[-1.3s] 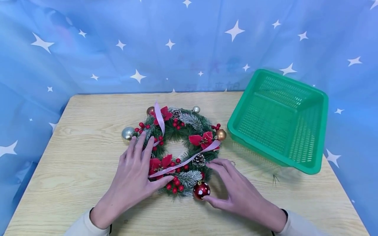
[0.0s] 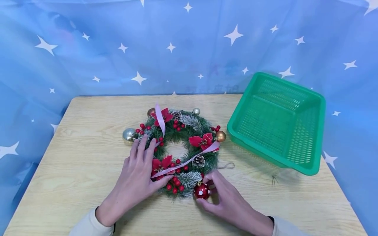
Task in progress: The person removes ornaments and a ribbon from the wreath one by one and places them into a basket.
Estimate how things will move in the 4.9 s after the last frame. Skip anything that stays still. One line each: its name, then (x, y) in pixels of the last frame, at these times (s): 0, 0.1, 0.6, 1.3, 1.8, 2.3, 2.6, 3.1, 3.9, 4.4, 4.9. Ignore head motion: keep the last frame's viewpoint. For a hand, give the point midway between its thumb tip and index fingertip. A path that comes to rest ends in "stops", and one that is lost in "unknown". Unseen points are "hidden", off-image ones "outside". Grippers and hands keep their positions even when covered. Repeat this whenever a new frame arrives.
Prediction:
red polka-dot ball ornament: (202, 191) (202, 190) (203, 190) (209, 182) (214, 164) (228, 139) (237, 129) (250, 125) (260, 130) (266, 140) (264, 140)
right hand: (205, 193) (205, 192) (205, 193) (212, 185) (218, 167) (232, 141) (240, 131) (254, 125) (264, 132) (267, 141) (267, 140)

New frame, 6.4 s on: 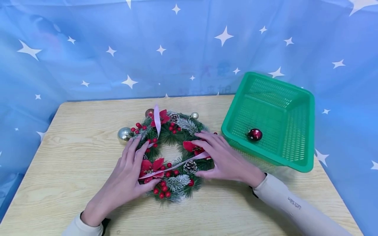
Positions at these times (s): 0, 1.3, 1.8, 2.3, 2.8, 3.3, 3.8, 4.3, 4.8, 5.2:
copper-gold ball ornament: hidden hidden hidden hidden (212, 172) (213, 172) (212, 172) (213, 172) (214, 171) (217, 165)
small champagne-silver ball ornament: (194, 116) (202, 121) (204, 123) (208, 129) stops
right hand: (198, 158) (199, 157) (198, 158) (193, 163) (200, 164) (212, 165) (215, 172) (215, 173) (216, 174) (219, 168)

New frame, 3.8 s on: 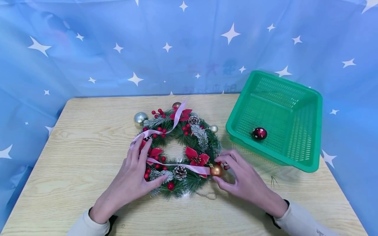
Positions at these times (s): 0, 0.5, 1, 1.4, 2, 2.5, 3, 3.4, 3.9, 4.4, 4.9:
copper-gold ball ornament: (216, 170) (217, 170) (218, 169) (221, 164) (230, 151) (245, 141) (260, 135) (267, 131) (269, 127) (267, 135) (266, 140)
right hand: (219, 170) (219, 172) (220, 172) (223, 166) (233, 153) (249, 143) (263, 137) (271, 131) (271, 128) (269, 137) (267, 143)

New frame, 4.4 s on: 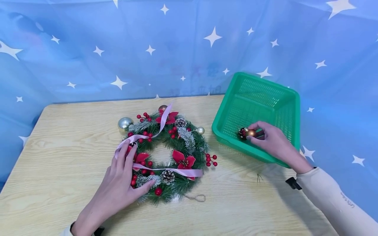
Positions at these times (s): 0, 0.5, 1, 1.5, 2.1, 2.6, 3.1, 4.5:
right hand: (253, 136) (252, 142) (252, 143) (255, 138) (232, 146) (200, 165) (193, 162) (202, 158)

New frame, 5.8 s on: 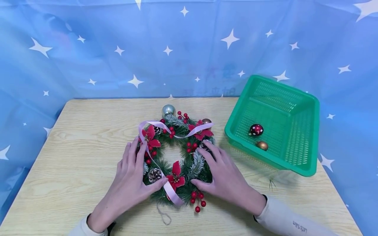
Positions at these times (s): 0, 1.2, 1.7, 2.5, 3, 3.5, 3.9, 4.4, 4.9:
small champagne-silver ball ornament: hidden (216, 168) (218, 162) (220, 151) (225, 142) (238, 136) (253, 130) (269, 125) (270, 127)
right hand: (199, 164) (216, 168) (220, 164) (223, 153) (227, 145) (242, 138) (257, 134) (272, 127) (272, 127)

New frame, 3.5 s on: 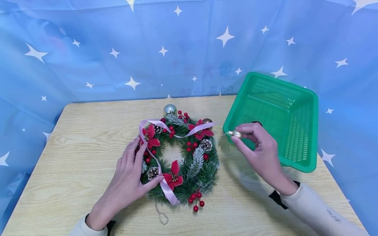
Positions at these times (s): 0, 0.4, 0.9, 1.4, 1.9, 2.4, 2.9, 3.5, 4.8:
small champagne-silver ball ornament: (236, 134) (252, 128) (268, 122) (269, 123) (267, 131) (267, 135) (267, 139) stops
right hand: (240, 137) (255, 131) (270, 124) (271, 124) (268, 132) (268, 136) (270, 139) (269, 132) (245, 136)

